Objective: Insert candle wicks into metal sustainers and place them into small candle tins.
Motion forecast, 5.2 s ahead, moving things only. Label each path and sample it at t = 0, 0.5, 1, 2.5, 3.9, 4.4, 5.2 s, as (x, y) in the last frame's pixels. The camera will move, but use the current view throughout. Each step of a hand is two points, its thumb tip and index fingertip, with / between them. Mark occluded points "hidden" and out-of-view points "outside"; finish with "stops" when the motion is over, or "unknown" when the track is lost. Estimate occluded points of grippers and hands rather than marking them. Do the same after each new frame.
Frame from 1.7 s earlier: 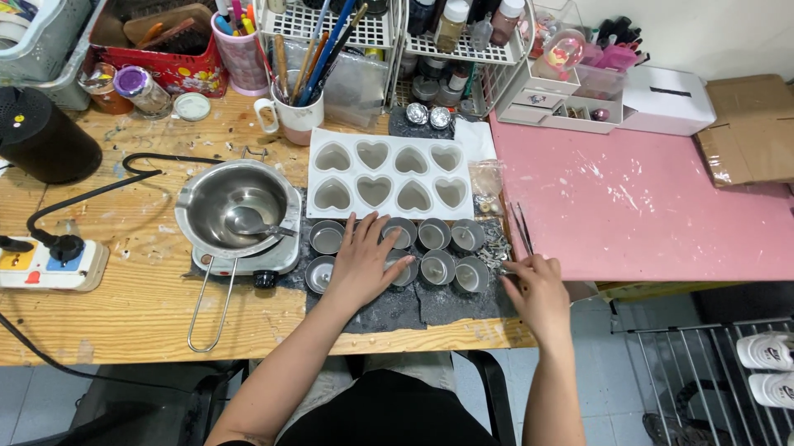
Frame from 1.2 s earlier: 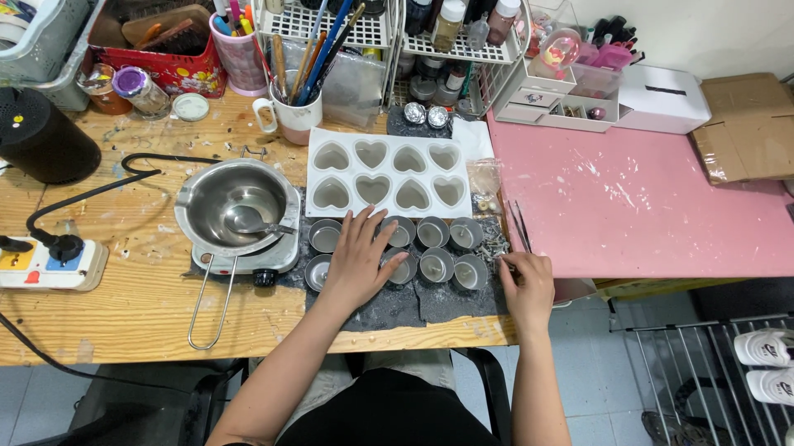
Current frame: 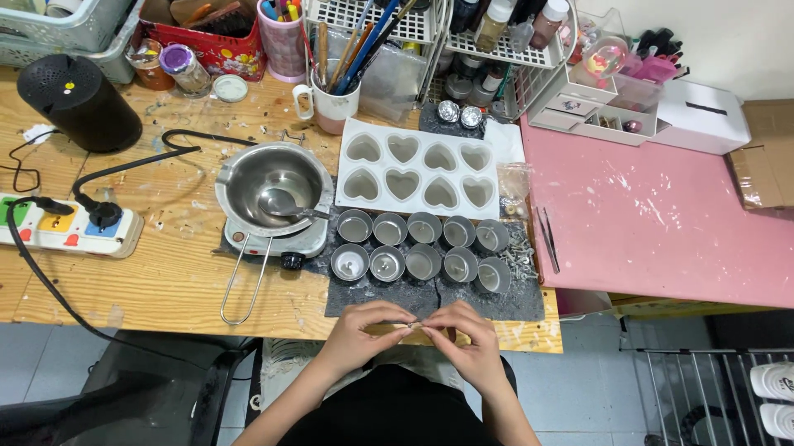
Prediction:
short candle wick with metal sustainer: (416, 325) (438, 291) (424, 261) hidden (419, 260) stops
left hand: (404, 334)/(407, 320) (410, 313)/(411, 292) (426, 284)/(414, 249) (428, 283)/(414, 259) (416, 224)/(412, 220) (415, 226)/(410, 224) (423, 248)/(427, 232)
right hand: (427, 330)/(428, 324) (444, 299)/(445, 288) (429, 272)/(428, 263) (434, 266)/(429, 251) (547, 292)/(549, 284) (536, 293)/(541, 282) (527, 284)/(531, 274)

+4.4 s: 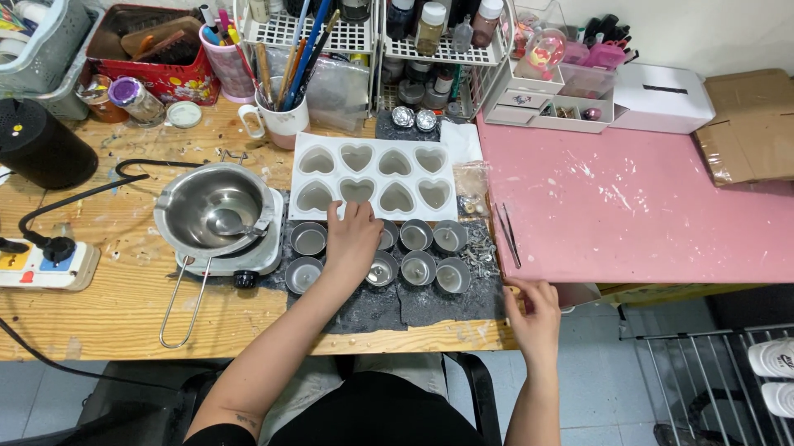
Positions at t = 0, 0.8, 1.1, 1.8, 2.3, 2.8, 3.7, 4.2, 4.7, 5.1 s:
short candle wick with metal sustainer: hidden (494, 273) (490, 278) (407, 325) (404, 325) (394, 318) (347, 236) stops
left hand: (377, 236)/(373, 234) (379, 258)/(381, 241) (400, 303)/(406, 286) (399, 337)/(405, 325) (395, 336)/(399, 322) (392, 328)/(393, 311) (357, 284)/(346, 251) (363, 282)/(357, 252) stops
right hand: (505, 293)/(509, 281) (495, 283)/(499, 273) (490, 286)/(493, 278) (416, 328)/(417, 320) (416, 331)/(417, 321) (408, 325)/(407, 314) (364, 245)/(360, 235) (356, 241)/(354, 236) stops

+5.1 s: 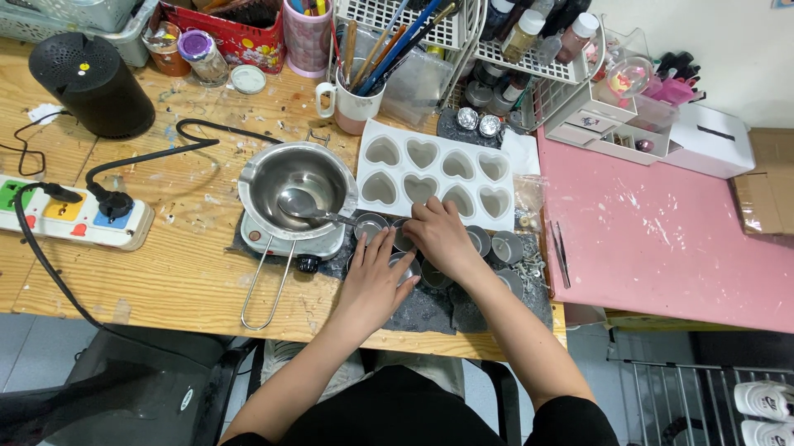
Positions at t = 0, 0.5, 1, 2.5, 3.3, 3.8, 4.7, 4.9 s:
short candle wick with metal sustainer: hidden hidden hidden (547, 284) (465, 318) (464, 313) (371, 227) (367, 227)
left hand: (415, 280)/(410, 250) (415, 275)/(396, 239) (412, 273)/(396, 240) (432, 288)/(436, 264) (453, 327)/(459, 309) (452, 321)/(456, 305) (385, 275)/(360, 240) (386, 271)/(361, 243)
right hand: (409, 237)/(409, 232) (410, 238)/(410, 232) (410, 239)/(409, 234) (545, 291)/(548, 286) (468, 324)/(473, 314) (473, 321)/(475, 312) (376, 235)/(379, 229) (373, 236)/(376, 229)

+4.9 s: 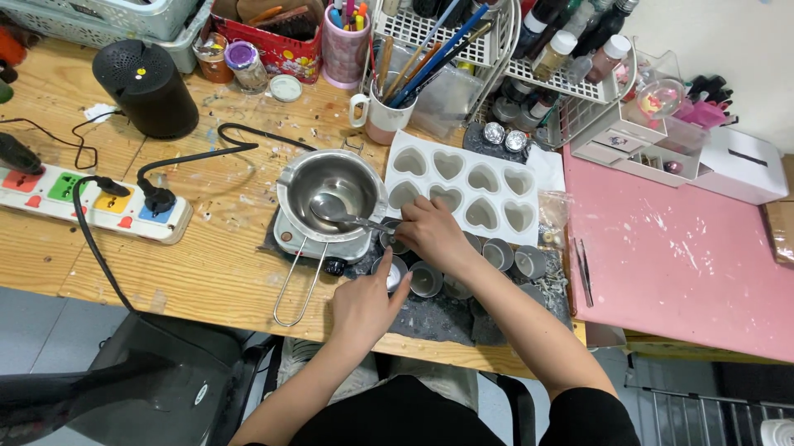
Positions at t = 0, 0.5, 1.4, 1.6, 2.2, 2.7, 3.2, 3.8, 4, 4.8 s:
short candle wick with metal sustainer: hidden hidden hidden hidden hidden hidden hidden (558, 294) (558, 297) (505, 319)
left hand: (409, 278)/(386, 248) (408, 275)/(387, 247) (407, 274)/(387, 246) (408, 274)/(387, 247) (409, 274)/(387, 247) (410, 263)/(393, 240) (456, 306)/(463, 290) (465, 321)/(474, 312) (466, 324)/(473, 316) (492, 327)/(500, 310)
right hand: (398, 242)/(401, 235) (397, 242)/(402, 237) (402, 241)/(402, 234) (401, 241)/(401, 234) (410, 233)/(410, 223) (567, 269)/(566, 255) (554, 310)/(560, 293) (555, 306)/(560, 296) (557, 304)/(561, 298) (501, 329)/(513, 323)

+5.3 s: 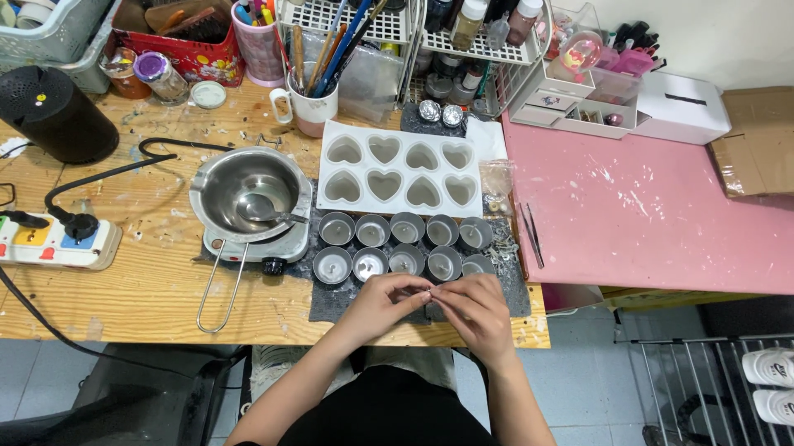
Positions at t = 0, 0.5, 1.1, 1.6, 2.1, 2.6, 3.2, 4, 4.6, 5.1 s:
short candle wick with metal sustainer: (432, 291) (428, 290) (431, 288) (436, 289) (481, 240) (441, 231) (441, 230) (441, 226) (441, 225) (443, 232)
left hand: (426, 298)/(432, 289) (422, 297)/(426, 289) (421, 294)/(428, 283) (424, 290)/(434, 283) (421, 274)/(421, 248) (432, 258)/(436, 223) (435, 257)/(435, 222) stops
right hand: (436, 303)/(438, 290) (433, 295)/(434, 286) (441, 296)/(444, 285) (447, 297)/(450, 287) (484, 247)/(487, 237) (451, 239)/(451, 232) (447, 236)/(446, 227) (446, 232)/(444, 224) (446, 230)/(444, 222) (504, 230)/(505, 220)

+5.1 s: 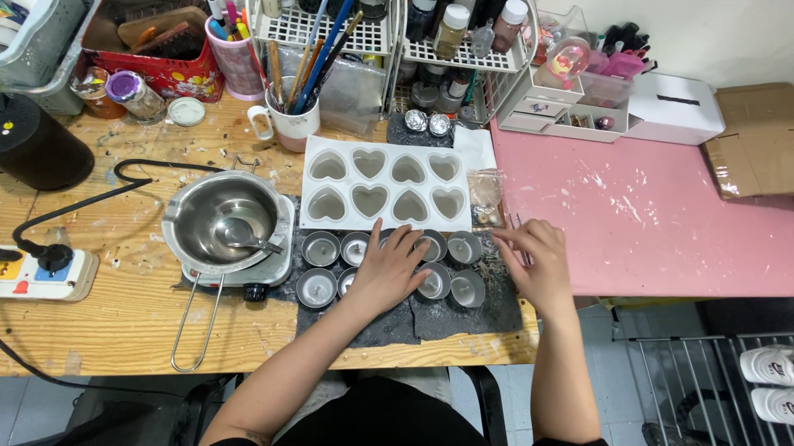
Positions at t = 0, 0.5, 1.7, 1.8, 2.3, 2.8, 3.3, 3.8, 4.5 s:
short candle wick with metal sustainer: hidden (492, 274) (406, 252) (400, 244) (400, 249) (407, 243) stops
left hand: (429, 274)/(424, 240) (429, 283)/(424, 244) (398, 256)/(405, 253) (393, 248)/(400, 244) (396, 260)/(395, 247) (398, 253)/(404, 239) stops
right hand: (493, 246)/(494, 235) (492, 288)/(495, 277) (417, 263)/(415, 253) (410, 258)/(408, 244) (403, 258)/(406, 243) (416, 252)/(415, 242) stops

